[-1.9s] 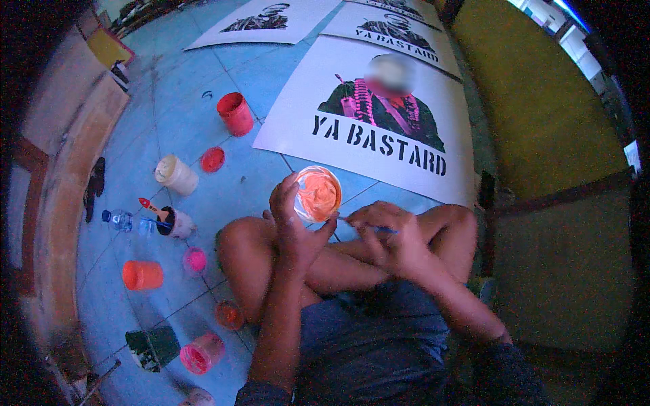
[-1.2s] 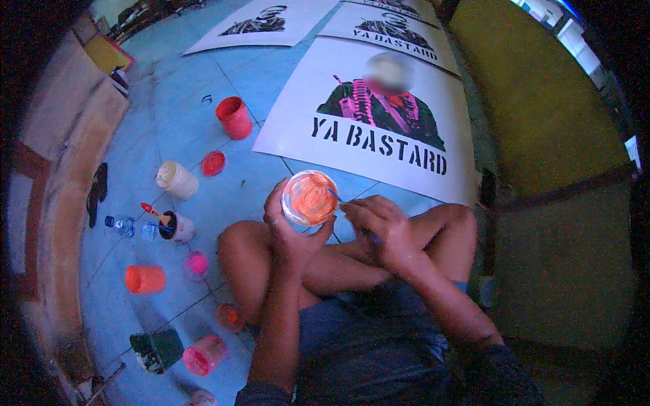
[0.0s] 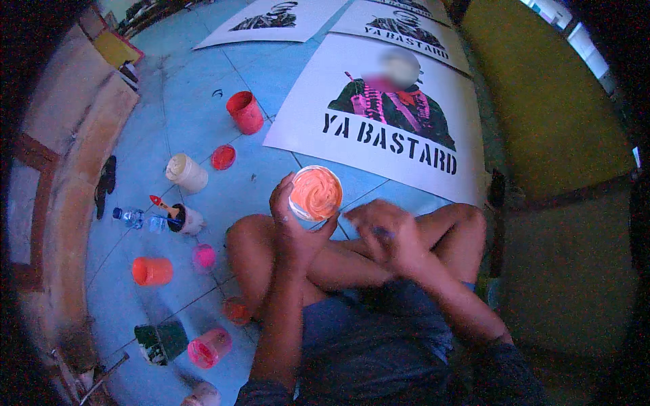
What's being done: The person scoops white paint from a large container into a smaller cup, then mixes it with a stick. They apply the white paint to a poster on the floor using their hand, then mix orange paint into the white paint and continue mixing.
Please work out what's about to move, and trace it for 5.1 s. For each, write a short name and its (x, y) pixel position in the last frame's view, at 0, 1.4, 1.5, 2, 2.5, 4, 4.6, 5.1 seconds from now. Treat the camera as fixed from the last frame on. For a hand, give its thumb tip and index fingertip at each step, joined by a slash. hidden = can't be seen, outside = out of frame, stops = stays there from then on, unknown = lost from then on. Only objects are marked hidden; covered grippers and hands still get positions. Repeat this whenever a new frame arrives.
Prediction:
shallow white cup of orange paint: (315, 194) (214, 184) (214, 183) (213, 185) (211, 198) (216, 190) (229, 180) (261, 187)
thin blue paintbrush: (366, 224) (268, 195) (271, 199) (263, 192) (265, 177) (283, 169) (277, 187) (290, 184)
left hand: (334, 214)/(290, 179) (251, 194)/(196, 173) (250, 195)/(197, 173) (249, 195)/(195, 177) (246, 202)/(197, 189) (250, 200)/(201, 177) (258, 196)/(212, 166) (276, 199)/(249, 170)
right hand: (360, 218)/(356, 214) (283, 202)/(271, 196) (283, 207)/(271, 202) (279, 196)/(267, 192) (282, 180)/(274, 172) (300, 173)/(291, 167) (293, 194)/(282, 192) (298, 187)/(295, 184)

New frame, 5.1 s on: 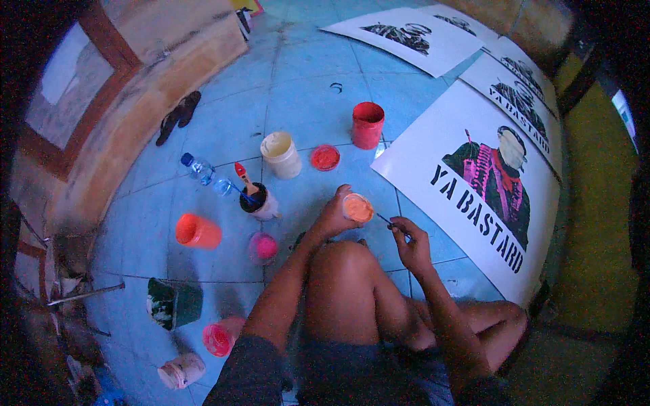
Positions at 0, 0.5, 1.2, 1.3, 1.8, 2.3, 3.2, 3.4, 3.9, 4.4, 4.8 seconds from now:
thin blue paintbrush: (388, 222) (393, 219) (405, 219) (411, 216) (380, 223) (394, 227) (462, 234) (482, 249) (427, 226) (383, 224) (389, 227)
large jar of white paint: (280, 155) (280, 155) (298, 149) (310, 150) (323, 182) (322, 182) (352, 166) (353, 169) (312, 182) (305, 184) (304, 183)
left hand: (362, 226)/(348, 184) (312, 185)/(279, 180) (315, 162)/(281, 139) (319, 164)/(287, 136) (327, 197)/(303, 161) (324, 200)/(300, 165) (340, 191)/(332, 134) (338, 197)/(332, 137) (323, 206)/(302, 168) (319, 203)/(294, 179) (323, 201)/(297, 178)
right hand: (394, 229)/(392, 224) (397, 227)/(395, 227) (410, 230)/(407, 228) (415, 226)/(411, 223) (381, 224)/(378, 226) (401, 227)/(394, 233) (448, 236)/(453, 228) (465, 250)/(470, 241) (435, 229)/(430, 228) (390, 226)/(386, 228) (403, 232)/(397, 234)

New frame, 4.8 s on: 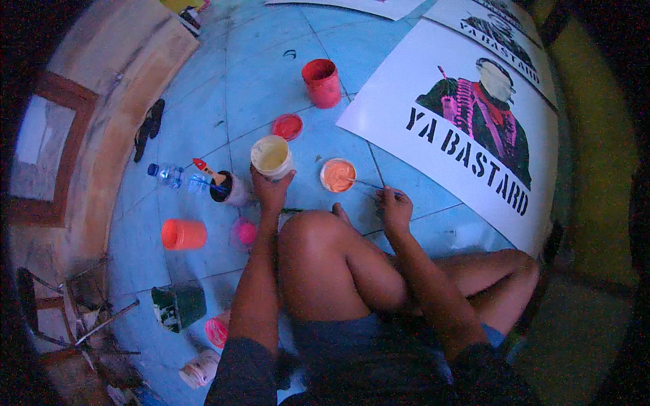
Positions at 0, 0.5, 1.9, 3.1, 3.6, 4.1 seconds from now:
large jar of white paint: (272, 158) (262, 152) (460, 212) (387, 269) (470, 209) (455, 210)
left hand: (296, 171)/(264, 154) (300, 172)/(248, 153) (354, 340)/(317, 303) (398, 283)/(379, 220) (410, 271)/(387, 216) (418, 270)/(397, 217)
right hand: (388, 187)/(383, 191) (379, 195)/(376, 185) (501, 219)/(484, 196) (431, 240)/(383, 240) (493, 216)/(491, 200) (468, 213)/(485, 194)

